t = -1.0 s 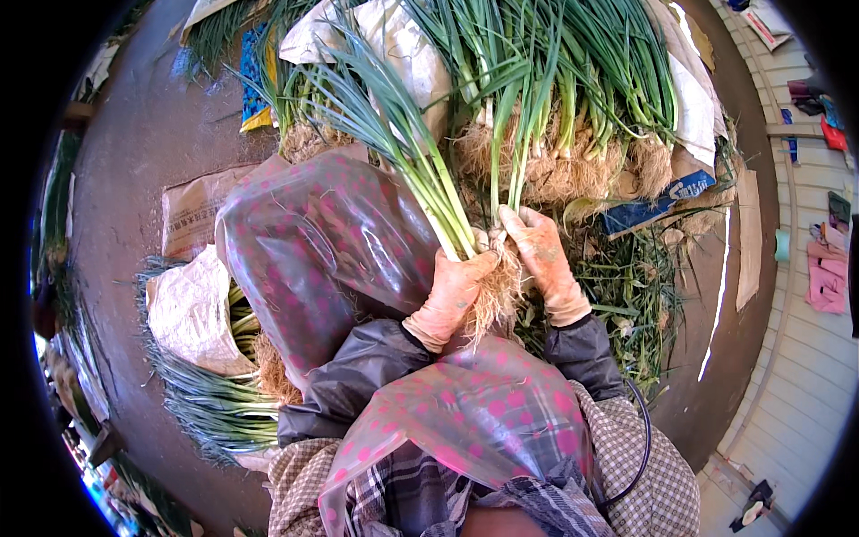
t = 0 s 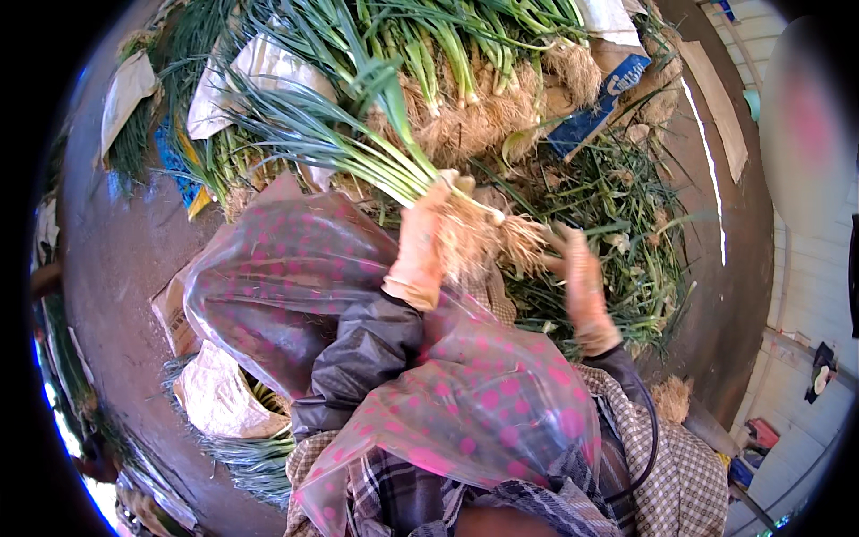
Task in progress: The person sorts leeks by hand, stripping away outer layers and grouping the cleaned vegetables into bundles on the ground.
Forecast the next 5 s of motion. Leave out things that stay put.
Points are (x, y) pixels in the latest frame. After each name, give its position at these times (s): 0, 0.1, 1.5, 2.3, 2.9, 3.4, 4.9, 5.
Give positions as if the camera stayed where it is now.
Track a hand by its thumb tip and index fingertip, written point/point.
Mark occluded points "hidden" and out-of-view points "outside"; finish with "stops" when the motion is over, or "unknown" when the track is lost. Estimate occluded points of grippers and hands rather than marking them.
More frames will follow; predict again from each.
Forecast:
bunch of cleaned leeks: (380, 162) (392, 169) (345, 190) (323, 167) (367, 115) (357, 169) (348, 162) (336, 165)
single leek with roots: hidden hidden hidden outside (447, 25) (426, 85) (417, 77) (401, 76)
left hand: (451, 190)/(458, 183) (472, 201)/(476, 191) (407, 223)/(411, 177) (390, 223)/(391, 209) (451, 149)/(471, 137) (443, 226)/(453, 208) (440, 218)/(435, 206) (430, 210)/(437, 201)
right hand: (583, 231)/(554, 229) (533, 215)/(504, 201) (658, 124)/(637, 112) (552, 53)/(563, 26) (491, 54)/(494, 60) (466, 146)/(450, 153) (459, 133)/(456, 96) (438, 155)/(433, 147)

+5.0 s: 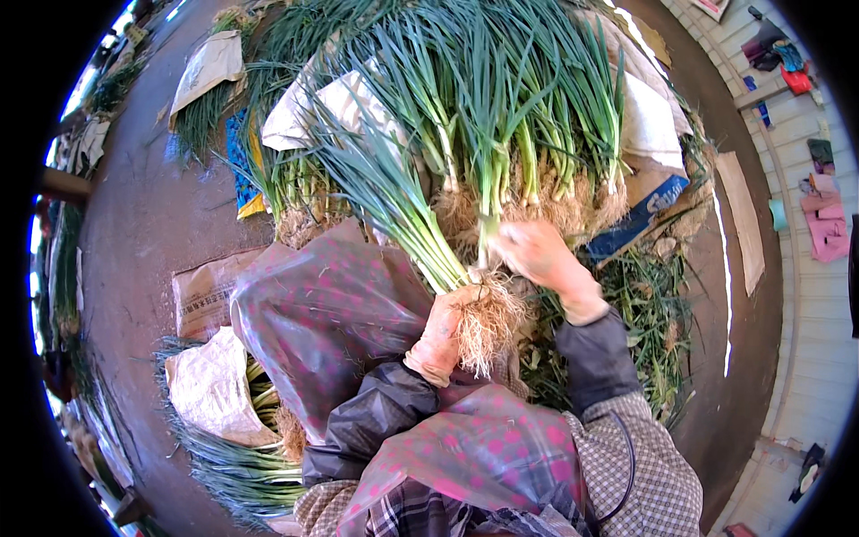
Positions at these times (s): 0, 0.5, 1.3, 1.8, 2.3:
bunch of cleaned leeks: (413, 228) (418, 227) (428, 251) (449, 236) (438, 213)
single leek with roots: (489, 168) (497, 167) (490, 189) (457, 194) hidden
single leek with roots: hidden hidden hidden (480, 157) (505, 162)
left hand: (485, 291)/(491, 285) (478, 287)/(491, 274) (481, 327)/(482, 311) (498, 308)/(509, 304) (493, 268)/(511, 266)
right hand: (504, 247)/(499, 237) (497, 236)/(493, 217) (488, 249)/(482, 262) (470, 198)/(484, 198) (505, 192)/(514, 207)

